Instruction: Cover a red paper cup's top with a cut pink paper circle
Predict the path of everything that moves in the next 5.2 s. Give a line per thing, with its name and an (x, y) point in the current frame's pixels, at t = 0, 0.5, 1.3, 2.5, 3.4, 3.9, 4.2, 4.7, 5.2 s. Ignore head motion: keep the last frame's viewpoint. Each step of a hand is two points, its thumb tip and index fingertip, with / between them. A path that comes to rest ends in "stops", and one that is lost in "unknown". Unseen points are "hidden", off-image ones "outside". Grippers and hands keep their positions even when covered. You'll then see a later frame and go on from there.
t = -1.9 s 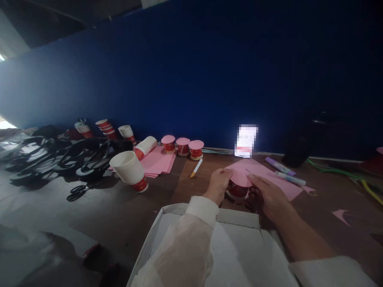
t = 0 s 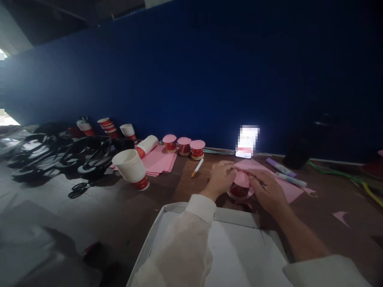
left hand: (234, 170)/(240, 169) (236, 171)/(238, 170) (243, 177)/(240, 169) (240, 178)/(242, 170) stops
right hand: (251, 176)/(242, 171) (250, 176)/(242, 171) (244, 178)/(241, 172) (242, 180)/(241, 171) (241, 179)/(242, 171) (244, 182)/(247, 172) (246, 181)/(248, 173) (246, 181)/(249, 174) (243, 184)/(249, 173)

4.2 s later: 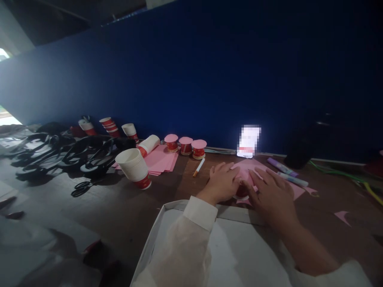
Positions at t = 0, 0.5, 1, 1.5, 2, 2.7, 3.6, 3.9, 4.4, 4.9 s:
right hand: (247, 180)/(250, 173) (248, 181)/(250, 174) (245, 183)/(250, 172) (244, 186)/(251, 172) (244, 189)/(250, 174) stops

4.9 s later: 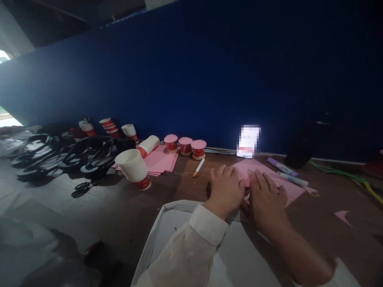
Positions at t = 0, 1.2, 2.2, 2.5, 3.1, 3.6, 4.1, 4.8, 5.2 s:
red paper cup: hidden hidden hidden hidden hidden (240, 188) (243, 185) (249, 179) (253, 173)
pink paper circle: (247, 180) (245, 178) (245, 179) (246, 180) (245, 179) (243, 176) (248, 171) (260, 170) (260, 160)
left hand: (242, 179)/(239, 171) (242, 173)/(243, 171) (242, 174)/(243, 172) (244, 175)/(242, 170) (244, 177)/(238, 165) (221, 175)/(228, 177) (223, 176)/(227, 174) (232, 172)/(232, 175) (236, 177)/(237, 178)
right hand: (244, 191)/(250, 174) (242, 188)/(246, 171) (242, 189)/(246, 171) (243, 191)/(248, 171) (241, 192)/(249, 171) (234, 188)/(254, 171) (238, 184)/(248, 181) (250, 184)/(246, 181) (252, 179)/(247, 171)

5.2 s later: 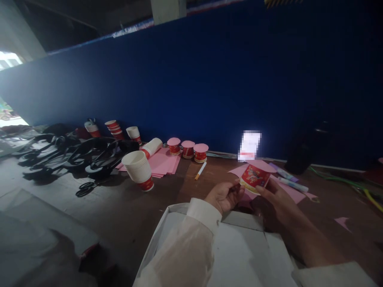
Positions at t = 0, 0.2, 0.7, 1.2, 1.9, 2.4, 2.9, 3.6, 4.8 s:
red paper cup: (254, 178) (254, 175) (247, 171) (246, 170) (242, 163) (240, 160) (241, 160) (242, 162) (244, 163)
pink paper circle: (261, 165) (257, 161) (249, 158) (248, 159) (242, 152) (241, 150) (243, 150) (250, 154) (250, 155)
left hand: (237, 181)/(239, 182) (241, 181)/(243, 180) (241, 181)/(242, 180) (240, 182)/(240, 181) (241, 170)/(237, 172) (239, 168)/(237, 169) (241, 168)/(237, 170) (245, 172)/(241, 174) (246, 173)/(242, 174)
right hand: (253, 183)/(249, 175) (251, 181)/(249, 170) (256, 183)/(256, 170) (254, 181)/(253, 177) (250, 171)/(252, 167) (251, 171)/(249, 169) (247, 177)/(243, 169) (243, 180)/(247, 166) (240, 180)/(251, 166)

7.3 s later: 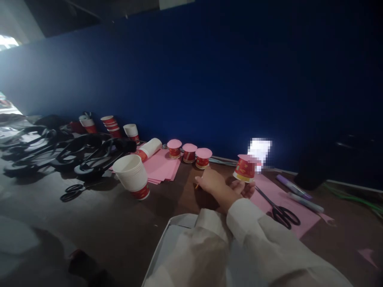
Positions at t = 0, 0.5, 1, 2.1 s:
white marker with orange cap: (198, 184) (203, 178) (285, 198) (268, 198)
right hand: (198, 177)/(204, 173) (200, 182)/(200, 183) (263, 190)/(260, 189) (251, 194)/(250, 198)

